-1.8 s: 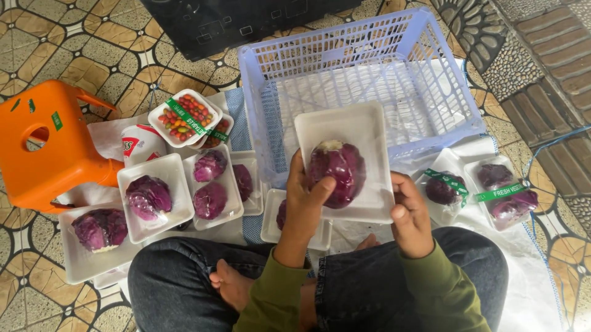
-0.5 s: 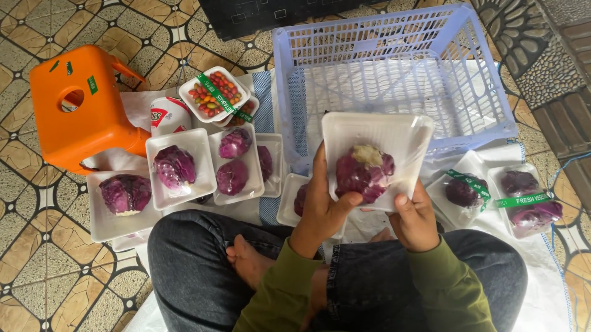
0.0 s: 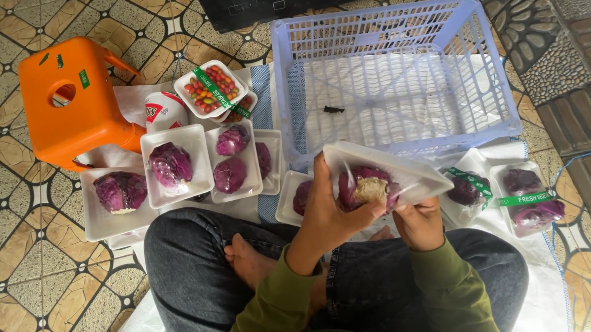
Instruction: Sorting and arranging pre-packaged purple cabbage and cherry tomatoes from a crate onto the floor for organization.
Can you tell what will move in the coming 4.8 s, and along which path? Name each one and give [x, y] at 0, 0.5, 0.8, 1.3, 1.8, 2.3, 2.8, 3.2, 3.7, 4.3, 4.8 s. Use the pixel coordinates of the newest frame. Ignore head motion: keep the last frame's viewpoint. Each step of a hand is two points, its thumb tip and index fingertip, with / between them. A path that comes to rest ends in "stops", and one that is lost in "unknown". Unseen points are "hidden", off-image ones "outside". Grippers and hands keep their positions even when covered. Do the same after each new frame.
purple cabbage with pale stem: [368, 189] [372, 195] [375, 196] [369, 185] [336, 177] [332, 173] [341, 177] [327, 171] [336, 174] [355, 186] [356, 181]
white foam tray: [386, 175] [391, 182] [399, 182] [378, 169] [357, 169] [353, 169] [353, 169] [338, 162] [346, 165] [372, 172] [367, 170]
clear plastic wrap: [388, 180] [394, 186] [400, 187] [382, 175] [354, 175] [356, 175] [360, 177] [353, 174] [356, 173] [380, 179] [387, 175]
left hand: [389, 214]/[351, 146] [370, 197]/[357, 155] [378, 207]/[358, 151] [370, 184]/[345, 141] [304, 152]/[350, 156] [311, 150]/[370, 169] [317, 158]/[320, 134] [303, 155]/[302, 130] [332, 167]/[306, 127] [373, 217]/[327, 144] [369, 207]/[330, 139]
right hand: [397, 206]/[396, 194] [399, 209]/[399, 203] [402, 210]/[404, 197] [402, 199]/[395, 184] [405, 207]/[387, 183] [403, 198]/[395, 192] [396, 202]/[395, 199] [411, 200]/[410, 199] [392, 199]/[387, 189] [433, 200]/[422, 192] [450, 186]/[446, 186]

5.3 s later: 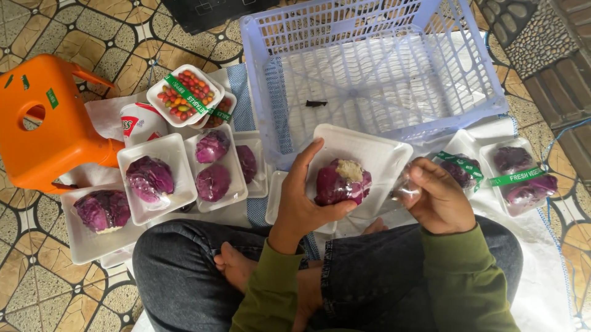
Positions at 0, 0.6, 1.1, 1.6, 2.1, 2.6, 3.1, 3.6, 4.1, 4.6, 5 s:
purple cabbage with pale stem: [343, 183] [349, 187] [348, 184] [349, 186] [351, 188] [318, 174] [311, 168] [313, 166] [316, 167] [320, 169] [310, 169]
white foam tray: [356, 170] [363, 177] [359, 178] [362, 179] [361, 182] [333, 165] [328, 162] [331, 161] [332, 162] [334, 165] [323, 164]
clear plastic wrap: [369, 177] [376, 182] [373, 181] [375, 183] [379, 185] [344, 171] [342, 169] [346, 165] [347, 168] [344, 172] [339, 171]
left hand: [357, 207]/[321, 142] [364, 213]/[335, 145] [363, 204]/[330, 145] [360, 203]/[329, 145] [360, 198]/[335, 146] [309, 166]/[296, 142] [295, 154]/[288, 144] [297, 148]/[295, 145] [298, 146]/[303, 143] [292, 149]/[313, 148] [281, 150]/[302, 149]
right hand: [414, 170]/[411, 177] [417, 154]/[416, 165] [418, 169]/[417, 159] [413, 166]/[413, 161] [435, 147]/[432, 152] [389, 194]/[384, 178] [398, 172]/[394, 181] [403, 188]/[402, 194] [400, 186]/[397, 183] [377, 207]/[390, 194] [396, 186]/[392, 192]

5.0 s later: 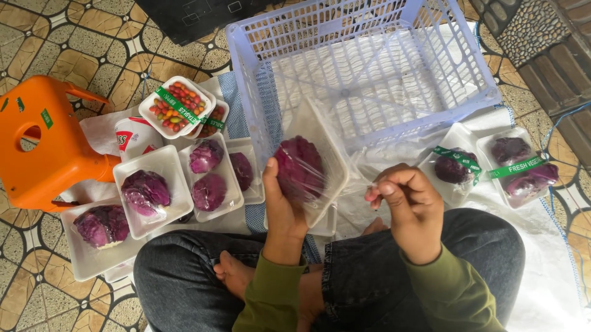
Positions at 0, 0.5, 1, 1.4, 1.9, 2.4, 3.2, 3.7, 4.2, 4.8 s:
purple cabbage with pale stem: [299, 170] [280, 167] [305, 168] [350, 159] [373, 151] [365, 161] [390, 164] [393, 162] [381, 175] [418, 136]
white foam tray: [312, 164] [293, 160] [322, 154] [349, 153] [371, 143] [363, 152] [379, 161] [380, 162] [371, 171] [408, 134]
clear plastic wrap: [328, 170] [308, 169] [330, 167] [361, 158] [380, 152] [373, 155] [387, 161] [379, 158] [350, 136] [412, 140]
left hand: [268, 152]/[291, 150] [246, 153]/[272, 149] [286, 160]/[282, 143] [289, 166]/[290, 137] [345, 174]/[346, 172] [280, 141]/[285, 142] [271, 111]/[267, 97] [317, 149]/[315, 142] [267, 91]/[266, 83] [315, 153]/[308, 123]
right hand: [384, 181]/[381, 187] [415, 164]/[404, 161] [399, 185]/[377, 153] [412, 163]/[384, 154] [428, 152]/[399, 147] [428, 154]/[405, 157] [431, 153]/[407, 150] [426, 157]/[406, 148] [421, 160]/[403, 157] [457, 143]/[432, 128]

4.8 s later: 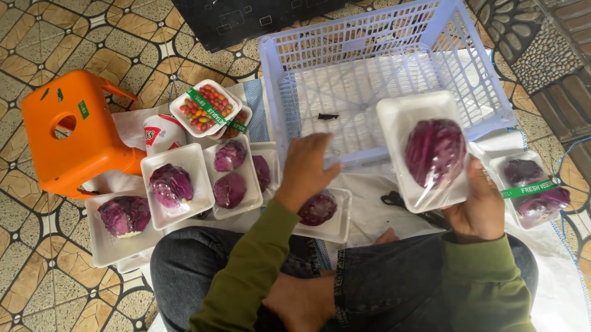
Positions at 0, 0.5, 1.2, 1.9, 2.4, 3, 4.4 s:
purple cabbage with pale stem: [435, 153] [438, 146] [387, 162] [352, 166] [346, 173] [356, 153] [351, 137]
white foam tray: [426, 150] [429, 141] [390, 163] [353, 169] [350, 174] [352, 150] [399, 150]
clear plastic wrap: [429, 157] [426, 137] [385, 145] [349, 159] [346, 158] [397, 157] [451, 143]
lavender plastic crate: [384, 88] [376, 41] [363, 58] stops
left hand: [333, 163]/[329, 134] [319, 111]/[321, 113] [338, 219]/[332, 180] [329, 148]/[315, 146] [330, 125]/[335, 125] [403, 164]/[413, 166] [354, 154]/[342, 124]
right hand: [473, 162]/[449, 147] [478, 158]/[457, 146] [430, 162]/[418, 159] [385, 160]/[380, 156] [380, 164]/[374, 160] [385, 165]/[383, 162] [533, 159]/[503, 153]

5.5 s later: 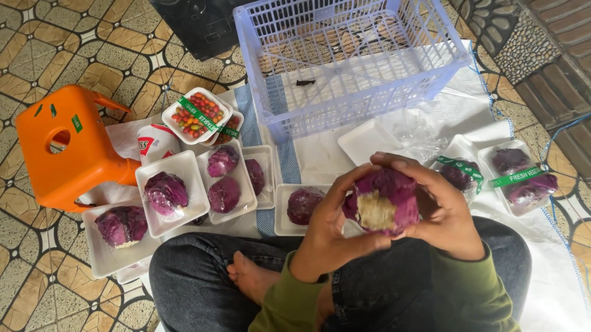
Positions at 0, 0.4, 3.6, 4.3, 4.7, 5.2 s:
purple cabbage with pale stem: [382, 201] [370, 187] [365, 163] stops
left hand: [389, 250]/[369, 166] [377, 235]/[352, 169] [324, 208]/[327, 205] [313, 210]/[315, 200] [293, 221]/[317, 203] [279, 231]/[313, 217]
right hand: [390, 238]/[395, 169] [394, 214]/[408, 148] unknown

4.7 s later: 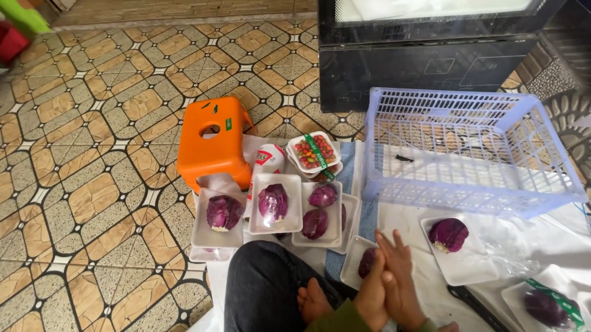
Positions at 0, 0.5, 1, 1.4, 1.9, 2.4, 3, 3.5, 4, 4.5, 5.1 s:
purple cabbage with pale stem: [448, 234] [448, 234] [448, 234] [448, 234] [448, 234] [448, 234] [448, 232] [457, 229] [441, 256] [413, 266] [412, 263]
left hand: [378, 255]/[400, 250] [370, 256]/[400, 259] [324, 241]/[321, 201] [346, 242]/[343, 198] [408, 309]/[407, 310] [407, 316]/[404, 310] [402, 331]/[392, 301] [403, 319]/[394, 303] [401, 286]/[400, 277] [411, 293]/[399, 256] [409, 291]/[399, 253]
right hand: [384, 274]/[373, 241] [445, 257]/[450, 239] [464, 264]/[465, 256] [495, 260]/[494, 250] [463, 247]/[475, 233] [524, 247]/[524, 243] [457, 236]/[475, 235] [458, 241]/[468, 225] [433, 284]/[452, 245] [417, 288]/[426, 252] [426, 275]/[433, 262]

